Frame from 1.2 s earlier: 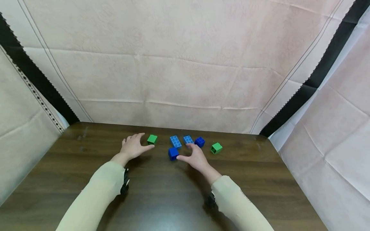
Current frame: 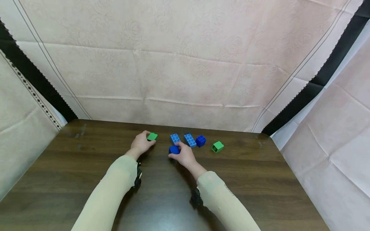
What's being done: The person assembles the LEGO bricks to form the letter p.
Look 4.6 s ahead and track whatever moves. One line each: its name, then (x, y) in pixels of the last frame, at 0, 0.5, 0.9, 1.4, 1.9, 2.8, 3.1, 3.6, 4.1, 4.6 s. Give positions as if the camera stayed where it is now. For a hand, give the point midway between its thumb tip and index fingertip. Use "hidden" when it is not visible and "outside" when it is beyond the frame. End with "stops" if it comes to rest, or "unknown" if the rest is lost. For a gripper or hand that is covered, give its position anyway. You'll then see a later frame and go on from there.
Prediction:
green square LEGO brick: (152, 137) (152, 138) (153, 140) (151, 143) (152, 148) (162, 163) (166, 166) (168, 168) stops
dark blue square LEGO brick: (174, 151) (174, 151) (174, 152) (176, 154) (180, 156) (190, 158) (193, 159) (195, 159) stops
left hand: (151, 136) (151, 137) (150, 138) (148, 141) (150, 147) (159, 163) (162, 166) (165, 169) (166, 169) (169, 168)
right hand: (171, 149) (170, 149) (172, 150) (175, 152) (179, 154) (190, 157) (192, 157) stops

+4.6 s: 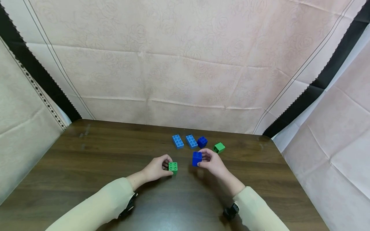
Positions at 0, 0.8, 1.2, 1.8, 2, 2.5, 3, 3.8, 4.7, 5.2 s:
green square LEGO brick: (173, 168) (176, 170) (178, 172) (178, 174) stops
dark blue square LEGO brick: (197, 158) (188, 161) (183, 162) (181, 165) (181, 166) stops
right hand: (197, 158) (188, 160) (182, 161) (181, 165) (180, 166) (179, 166) (178, 166) (178, 168) (179, 169) (187, 163)

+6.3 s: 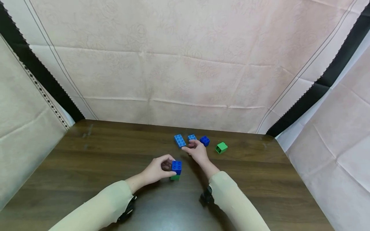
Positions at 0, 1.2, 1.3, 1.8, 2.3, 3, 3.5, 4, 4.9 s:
light blue long LEGO brick: (180, 141) (179, 141) (179, 141) (180, 142) (184, 147) (191, 149) (188, 154) (185, 160) (185, 161)
right hand: (184, 144) (178, 143) (178, 143) (181, 145) (187, 147) (193, 149) (189, 155) (186, 158) (184, 160)

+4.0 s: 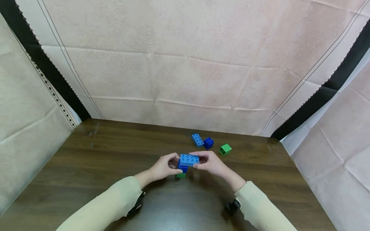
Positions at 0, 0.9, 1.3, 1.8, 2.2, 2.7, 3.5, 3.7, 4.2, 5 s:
right hand: (190, 159) (188, 161) (188, 162) (188, 162) (188, 162) (191, 160) (212, 149) (219, 146) (230, 145) (226, 147)

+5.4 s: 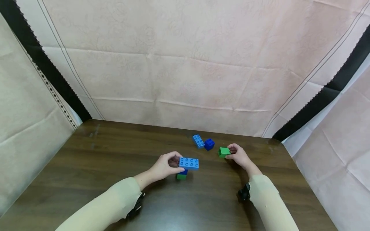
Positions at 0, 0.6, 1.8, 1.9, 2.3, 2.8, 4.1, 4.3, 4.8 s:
green square LEGO brick: (224, 153) (225, 153) (229, 148) (228, 148) (223, 149) (215, 149) (197, 151) (194, 152) (189, 156)
right hand: (225, 152) (225, 151) (226, 146) (225, 146) (220, 147) (213, 148) (194, 149) (191, 150) (185, 154)

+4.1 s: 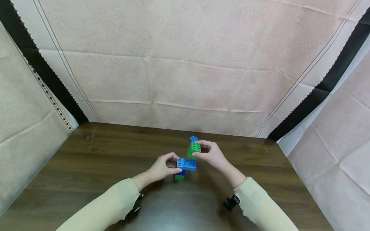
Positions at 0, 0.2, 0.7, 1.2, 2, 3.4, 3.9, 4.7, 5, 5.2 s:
green square LEGO brick: (194, 150) (191, 151) (187, 155) (184, 158) stops
right hand: (191, 149) (188, 151) (183, 155) (180, 157) (179, 158) (179, 159) (180, 158) (210, 138) (209, 141) (207, 143)

